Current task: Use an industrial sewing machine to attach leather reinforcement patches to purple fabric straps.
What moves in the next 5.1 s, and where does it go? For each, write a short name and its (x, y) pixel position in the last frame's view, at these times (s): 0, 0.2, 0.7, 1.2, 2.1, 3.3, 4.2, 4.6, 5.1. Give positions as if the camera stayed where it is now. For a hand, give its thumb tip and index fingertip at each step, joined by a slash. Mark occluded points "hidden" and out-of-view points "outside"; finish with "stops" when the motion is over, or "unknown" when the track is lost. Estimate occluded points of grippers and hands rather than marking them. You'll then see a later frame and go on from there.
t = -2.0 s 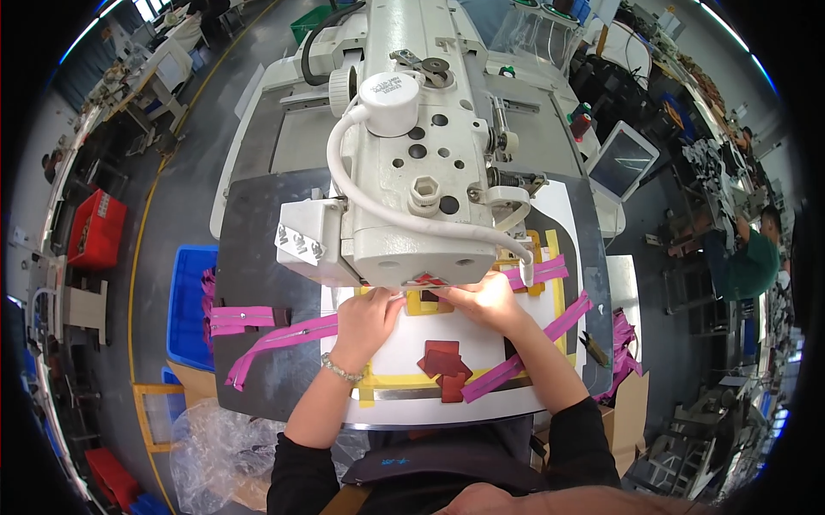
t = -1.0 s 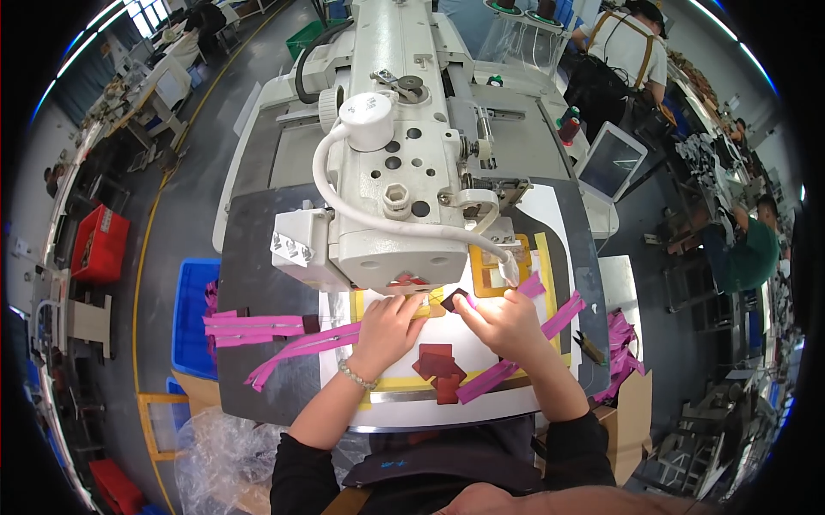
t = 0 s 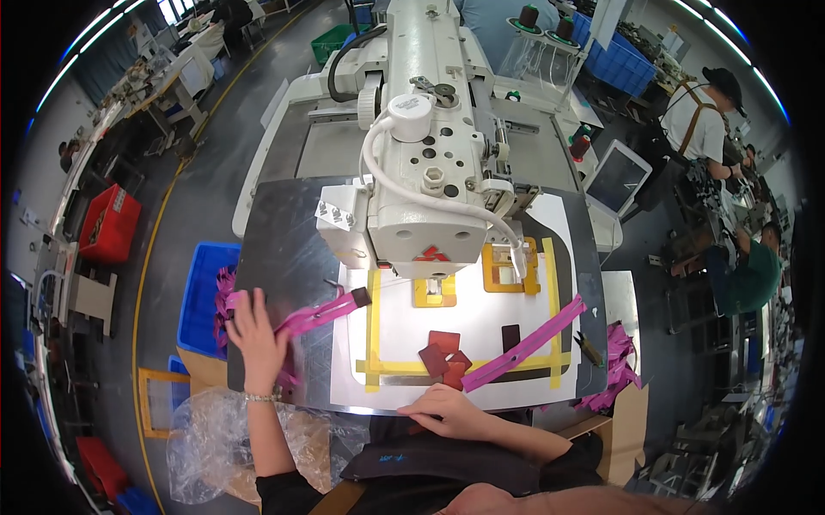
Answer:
purple zipper strap with dark leather tab: (299, 323) (297, 307) (299, 313) stops
dark red leather patch: (432, 360) (432, 360) (427, 353) (446, 383) (438, 359) (430, 326) (436, 323) (437, 322) (436, 330)
left hand: (284, 330)/(255, 291) (253, 323)/(231, 291) (436, 365)/(427, 337) (448, 388)/(444, 369) (435, 368)/(432, 362) (428, 331)/(421, 336) stops
right hand: (415, 419)/(402, 410) (441, 407)/(430, 400) (463, 396)/(450, 380) (454, 386)/(458, 380) (447, 359)/(446, 358) (438, 333)/(437, 332) (445, 328)/(443, 329) (446, 327)/(443, 330) (443, 336)/(443, 339)

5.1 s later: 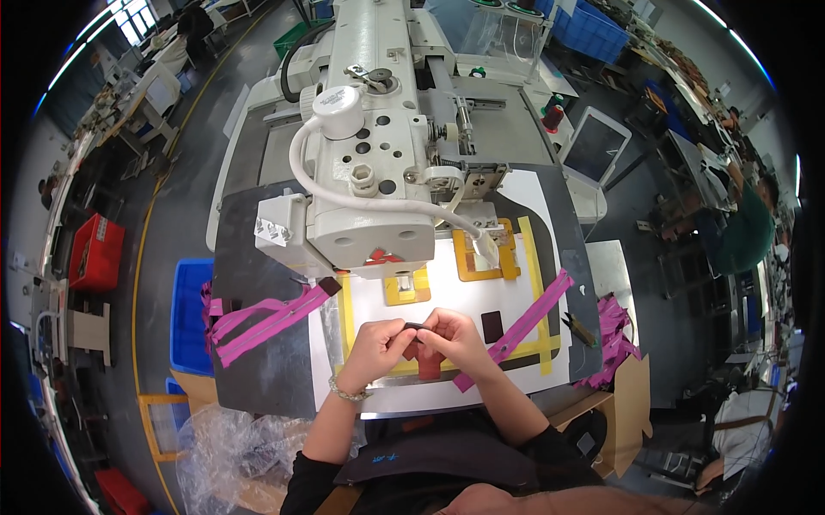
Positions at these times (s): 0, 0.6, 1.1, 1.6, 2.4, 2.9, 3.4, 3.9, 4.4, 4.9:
dark red leather patch: (415, 326) (409, 325) (414, 326) (407, 317) (405, 282) stops
left hand: (411, 327)/(400, 340) (414, 336)/(415, 343) (413, 326)/(409, 344) (406, 318)/(399, 327) (406, 307)/(402, 288) (401, 306)/(402, 289) (400, 306)/(403, 289) (397, 308)/(401, 291) (434, 345)/(428, 338) (474, 374)/(476, 368)
right hand: (420, 332)/(421, 335) (418, 332)/(421, 337) (420, 333)/(422, 339) (411, 325)/(419, 332) (410, 279)/(419, 288) (422, 286)/(428, 286) (440, 302)/(422, 290) (431, 303)/(423, 291) (539, 328)/(532, 315) (540, 320)/(535, 310)

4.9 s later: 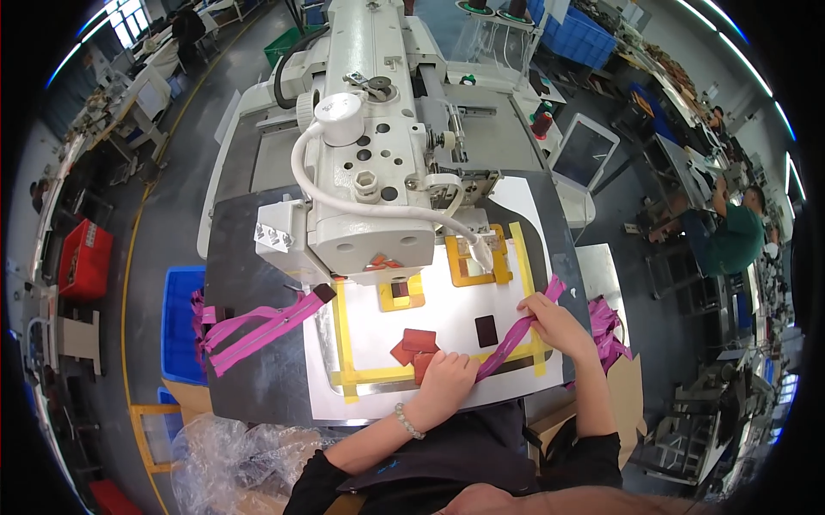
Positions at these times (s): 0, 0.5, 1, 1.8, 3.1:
purple zipper strap: (517, 333) (518, 326) (504, 288) (476, 274) (483, 274)
left hand: (469, 378)/(471, 372) (466, 365)/(469, 363) (447, 341)/(449, 312) (437, 334)/(425, 294) (431, 345)/(424, 320)
right hand: (532, 323)/(527, 314) (532, 322)/(529, 312) (542, 282)/(542, 276) (502, 287)/(498, 273) (447, 298)/(434, 290)

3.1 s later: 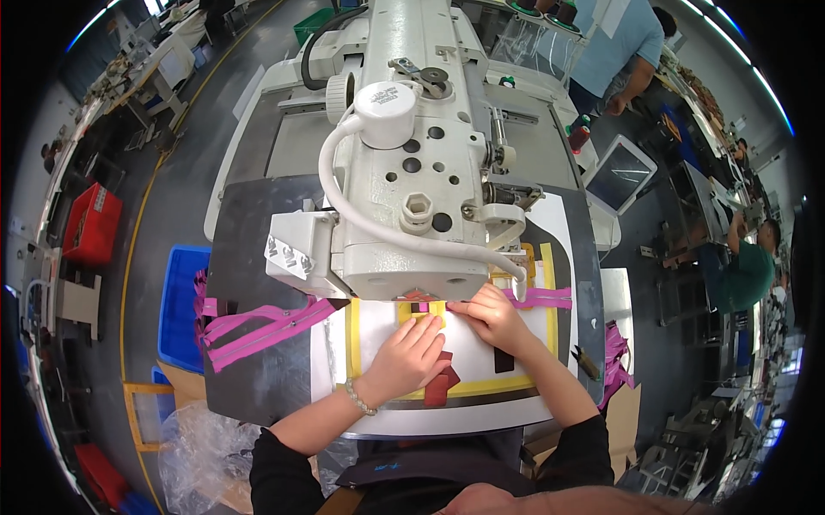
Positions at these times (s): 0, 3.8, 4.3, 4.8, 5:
right hand: (466, 315)/(454, 306) (476, 313)/(456, 306) (473, 306)/(453, 306) (473, 329)/(465, 313) (470, 332)/(462, 316)

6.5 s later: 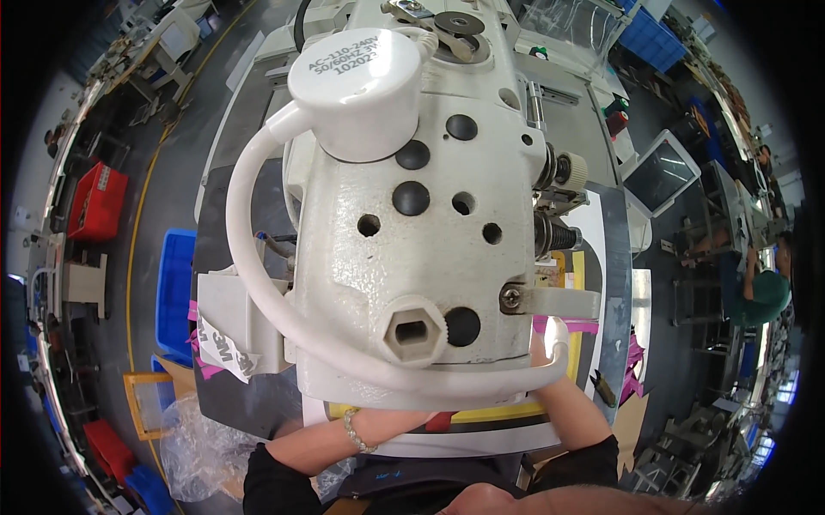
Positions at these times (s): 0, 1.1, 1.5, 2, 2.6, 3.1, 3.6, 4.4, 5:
purple zipper strap: (544, 324) (544, 324) (543, 319) (538, 319) (525, 315) (520, 316) (520, 312) (524, 310) (523, 288)
left hand: (453, 402)/(450, 361) (415, 344)/(407, 332) (415, 344)/(412, 334) (411, 343)/(423, 327) (410, 337)/(414, 311) (410, 336)/(422, 312) (406, 330)/(421, 307) (404, 331)/(412, 307) (390, 304)/(388, 276)
right hand: (480, 346)/(467, 323) (463, 345)/(458, 334) (465, 344)/(458, 333) (462, 344)/(454, 331) (440, 335)/(438, 312) (440, 336)/(439, 313) (441, 334)/(439, 311) (452, 336)/(445, 321) (455, 321)/(445, 309)

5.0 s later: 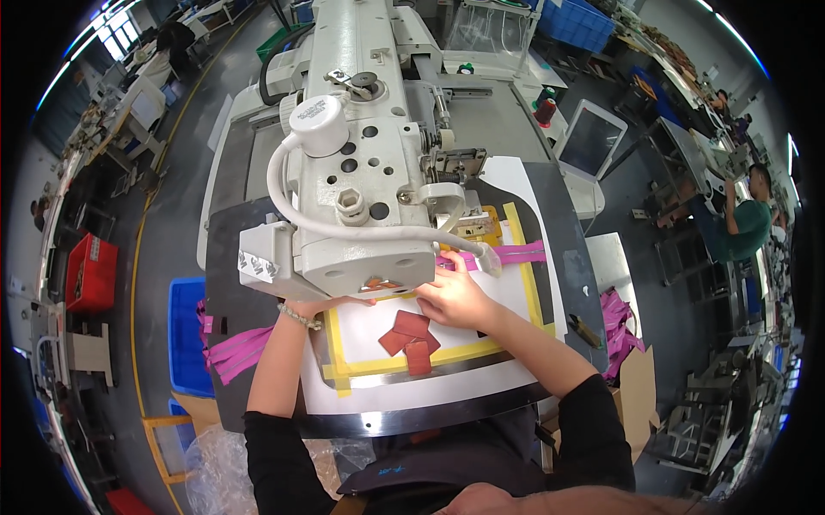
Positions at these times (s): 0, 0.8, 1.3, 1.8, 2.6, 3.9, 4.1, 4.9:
purple zipper strap: (477, 259) (479, 260) (484, 278) (495, 279) (433, 313) (340, 411) (318, 418) (245, 342)
dark red leather patch: hidden hidden (404, 296) (409, 297) (409, 305) (345, 351) (328, 346) (307, 307)
small black thread snips: hidden hidden hidden hidden (391, 306) (302, 355) (302, 355) hidden
left hand: (373, 298)/(368, 279) (384, 306)/(371, 287) (401, 323)/(373, 281) (398, 322)/(373, 286) (391, 310)/(386, 303) (332, 395)/(350, 381) (320, 400)/(330, 387) (351, 372)/(344, 356)
right hand: (428, 300)/(416, 289) (427, 304)/(422, 289) (436, 310)/(430, 305) (421, 267)/(426, 241) (439, 310)/(455, 325) (402, 468)/(377, 454) (414, 445)/(394, 428) (427, 422)/(416, 409)

